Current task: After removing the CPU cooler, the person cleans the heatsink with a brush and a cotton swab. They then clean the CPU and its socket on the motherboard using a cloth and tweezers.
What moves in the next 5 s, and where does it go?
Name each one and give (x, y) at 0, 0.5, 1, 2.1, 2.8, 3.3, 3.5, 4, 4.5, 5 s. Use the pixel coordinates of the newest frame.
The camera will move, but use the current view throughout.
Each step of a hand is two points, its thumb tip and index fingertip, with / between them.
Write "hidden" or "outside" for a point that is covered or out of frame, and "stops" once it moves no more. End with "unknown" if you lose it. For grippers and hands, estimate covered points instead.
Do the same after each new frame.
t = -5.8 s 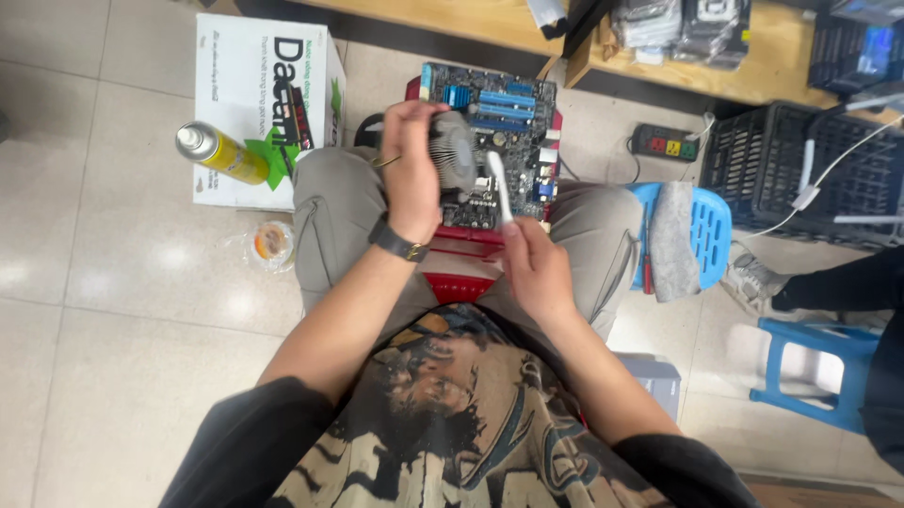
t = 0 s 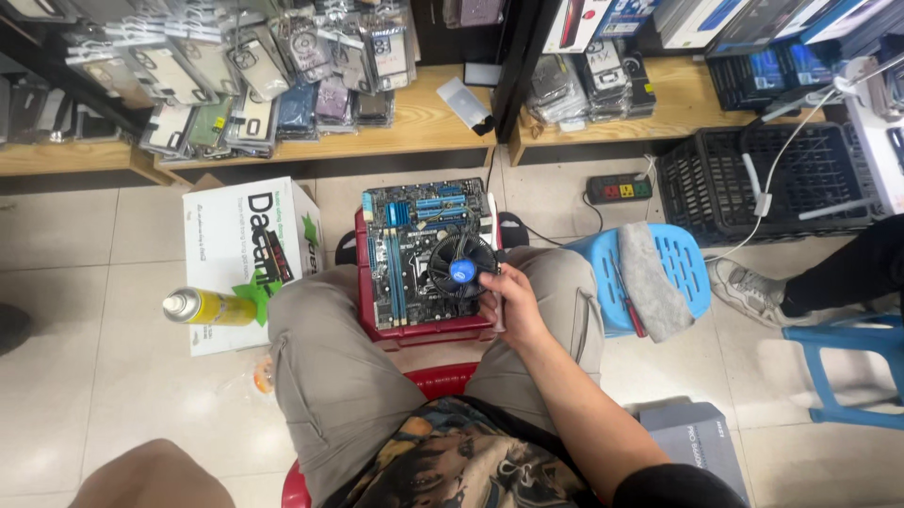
CPU cooler with black fan: (462, 267) (455, 269) (461, 260) (443, 293) (439, 301) (440, 317) (442, 311) (421, 286) (408, 282) (396, 305)
white and pink toothbrush: (499, 303) (492, 306) (493, 294) (466, 256) (506, 271) (479, 294) (483, 280) (480, 276) (508, 274) (486, 289)
right hand: (483, 276)/(483, 281) (480, 279)/(480, 283) (484, 270)/(485, 275) (468, 297)/(468, 294) (516, 278)/(504, 263) (490, 283)/(505, 276) (492, 274)/(509, 269) (489, 277)/(502, 276) (518, 276)/(534, 280) (498, 312)/(489, 302)

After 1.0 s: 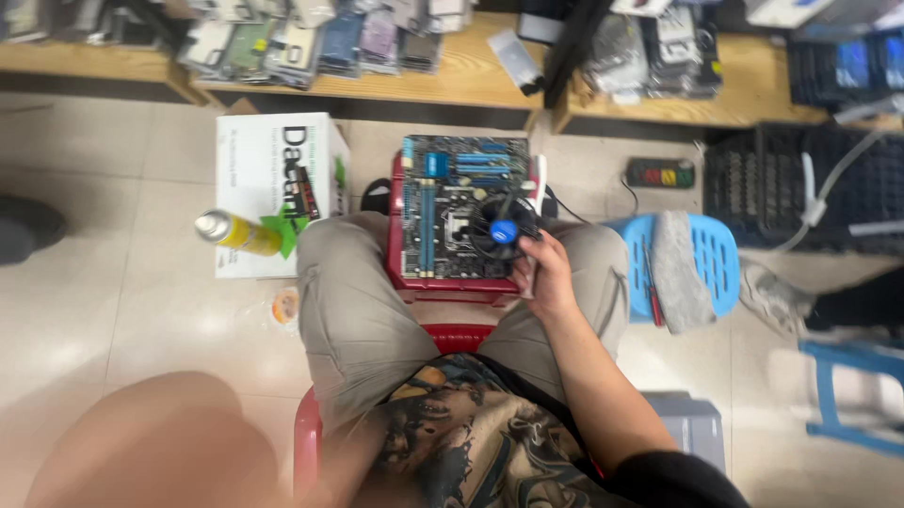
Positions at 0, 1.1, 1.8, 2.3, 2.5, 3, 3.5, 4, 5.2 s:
CPU cooler with black fan: (503, 229) (481, 259) (473, 267) (473, 282) (475, 277) (458, 248) (446, 243) (435, 263) (416, 303)
white and pink toothbrush: (530, 268) (508, 225) (552, 246) (521, 265) (528, 251) (523, 247) (552, 250) (528, 262) (478, 304)
right hand: (525, 242)/(524, 248) (504, 267)/(504, 264) (562, 255)/(551, 238) (535, 256)/(550, 251) (538, 246)/(556, 244) (533, 250)/(545, 251) (563, 253)/(578, 260) (536, 286)/(527, 275) (489, 328)/(493, 308)

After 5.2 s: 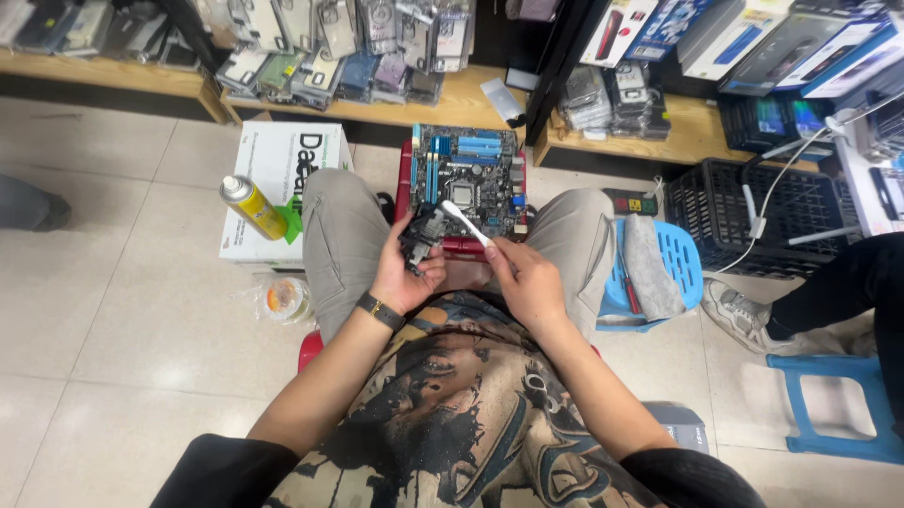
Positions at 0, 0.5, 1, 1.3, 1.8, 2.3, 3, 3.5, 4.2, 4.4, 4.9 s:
CPU cooler with black fan: (422, 237) (419, 243) (420, 242) (434, 239) (431, 246) (429, 241) (418, 246) (423, 240) (425, 242) (440, 252) (433, 250)
white and pink toothbrush: (477, 234) (465, 253) (461, 251) (458, 256) (458, 263) (445, 265) (444, 259) (467, 244) (450, 261) (475, 243) (444, 259)
left hand: (408, 208)/(435, 235) (402, 211)/(434, 239) (403, 219)/(437, 239) (418, 217)/(453, 231) (400, 213)/(441, 213) (408, 220)/(438, 211) (390, 220)/(428, 210) (396, 219)/(429, 202) (399, 216)/(441, 211) (418, 220)/(447, 218) (409, 219)/(450, 219)
right hand: (488, 253)/(490, 241) (473, 275)/(472, 258) (469, 264)/(470, 251) (466, 272)/(463, 257) (471, 276)/(471, 261) (464, 283)/(462, 264) (465, 273)/(467, 257) (479, 263)/(479, 245) (469, 277)/(468, 258) (491, 263)/(490, 245) (464, 276)/(460, 259)

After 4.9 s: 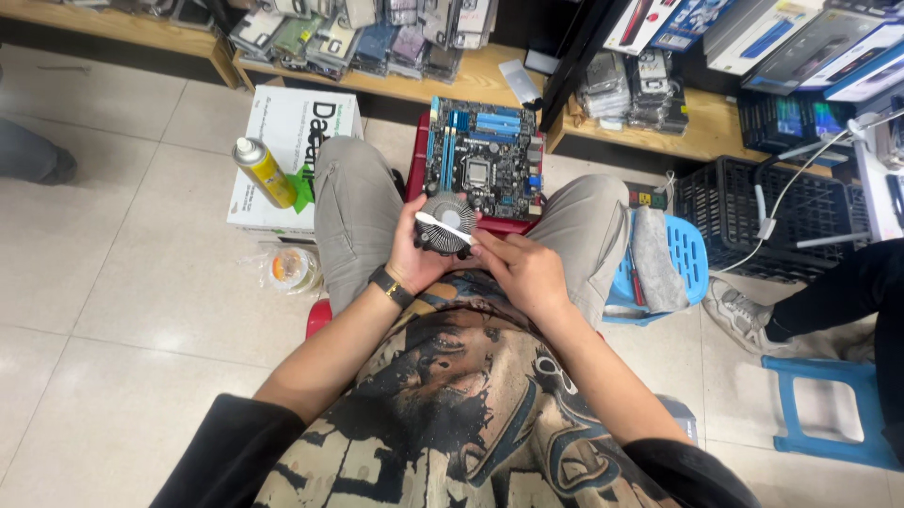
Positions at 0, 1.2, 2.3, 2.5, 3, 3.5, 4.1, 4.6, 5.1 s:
CPU cooler with black fan: (446, 223) (441, 216) (443, 219) (430, 214) (434, 197) (327, 56) (298, 103) (290, 115) (298, 124)
white and pink toothbrush: (458, 233) (465, 237) (468, 233) (487, 232) (520, 192) (574, 144) (563, 157) (580, 144) (662, 156)
left hand: (424, 189)/(466, 193) (417, 191)/(458, 187) (415, 193)/(456, 187) (402, 189)/(441, 182) (410, 163)/(445, 162) (353, 84)/(309, 39) (323, 113)/(276, 101) (336, 114)/(290, 96) (378, 134)/(377, 135)
right hand: (476, 251)/(473, 233) (485, 251)/(483, 235) (485, 253)/(485, 234) (497, 251)/(498, 233) (528, 211)/(531, 199) (579, 164)/(577, 153) (570, 167)/(573, 156) (586, 157)/(589, 148) (643, 175)/(641, 172)

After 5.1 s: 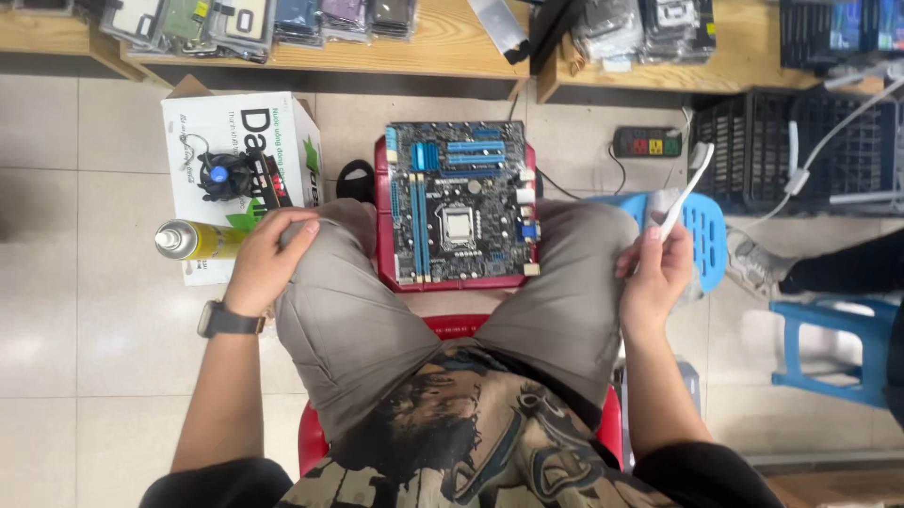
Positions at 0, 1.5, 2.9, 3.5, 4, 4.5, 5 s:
white and pink toothbrush: (678, 203) (651, 218) (650, 220) (655, 220) (654, 216) (659, 219) (691, 217)
yellow spray can: (203, 240) (203, 240) (203, 240) (198, 236) (219, 247) (426, 270) (391, 285)
left hand: (318, 224)/(318, 214) (439, 209)/(371, 136) (295, 190)/(231, 160) (196, 217)/(153, 231) (246, 233)/(92, 200) (425, 222)/(412, 144) (432, 268)/(410, 197)
right hand: (654, 229)/(651, 220) (628, 237)/(628, 244) (628, 236)/(628, 245) (637, 234)/(628, 244) (632, 233)/(622, 239) (637, 238)/(624, 242) (669, 234)/(659, 244)

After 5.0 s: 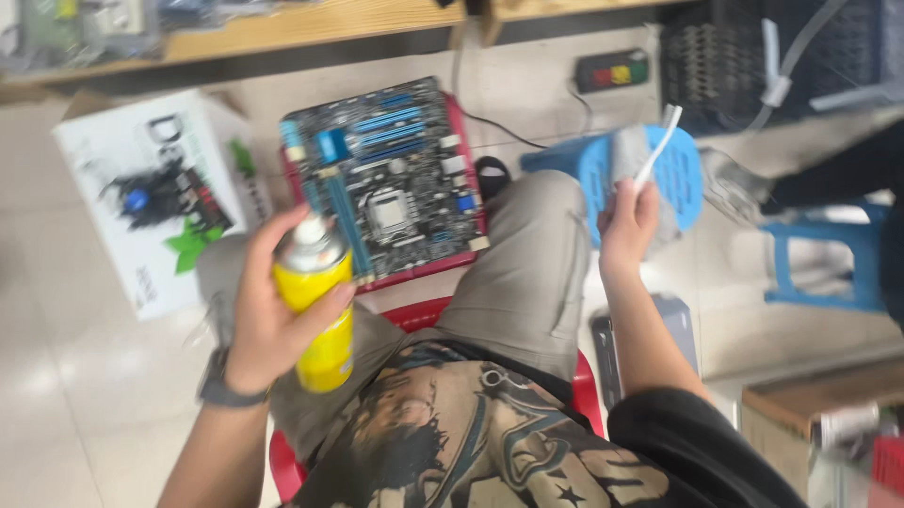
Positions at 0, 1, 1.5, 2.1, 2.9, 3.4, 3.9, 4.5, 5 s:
white and pink toothbrush: (651, 161) hidden hidden hidden (628, 164) stops
yellow spray can: (319, 308) (354, 309) (355, 313) (361, 299) (370, 252) (366, 251) (118, 237) (167, 262) (134, 275)
gray cloth: (643, 176) (628, 179) (642, 184) (625, 184) (441, 281) (437, 280) (494, 223) (435, 242) (433, 227)
left hand: (350, 288)/(306, 215) (383, 297)/(357, 230) (384, 301)/(357, 234) (404, 283)/(374, 214) (393, 266)/(389, 209) (391, 268)/(383, 208) (178, 224)/(31, 185) (184, 260)/(118, 250) (146, 272)/(74, 272)
right hand: (631, 183)/(621, 195) (640, 151)/(654, 146) (661, 147)/(662, 157) (648, 144)/(660, 139) (435, 226)/(417, 214) (432, 218)/(412, 210) (510, 174)/(501, 161) (405, 246)/(390, 208) (398, 240)/(394, 207)

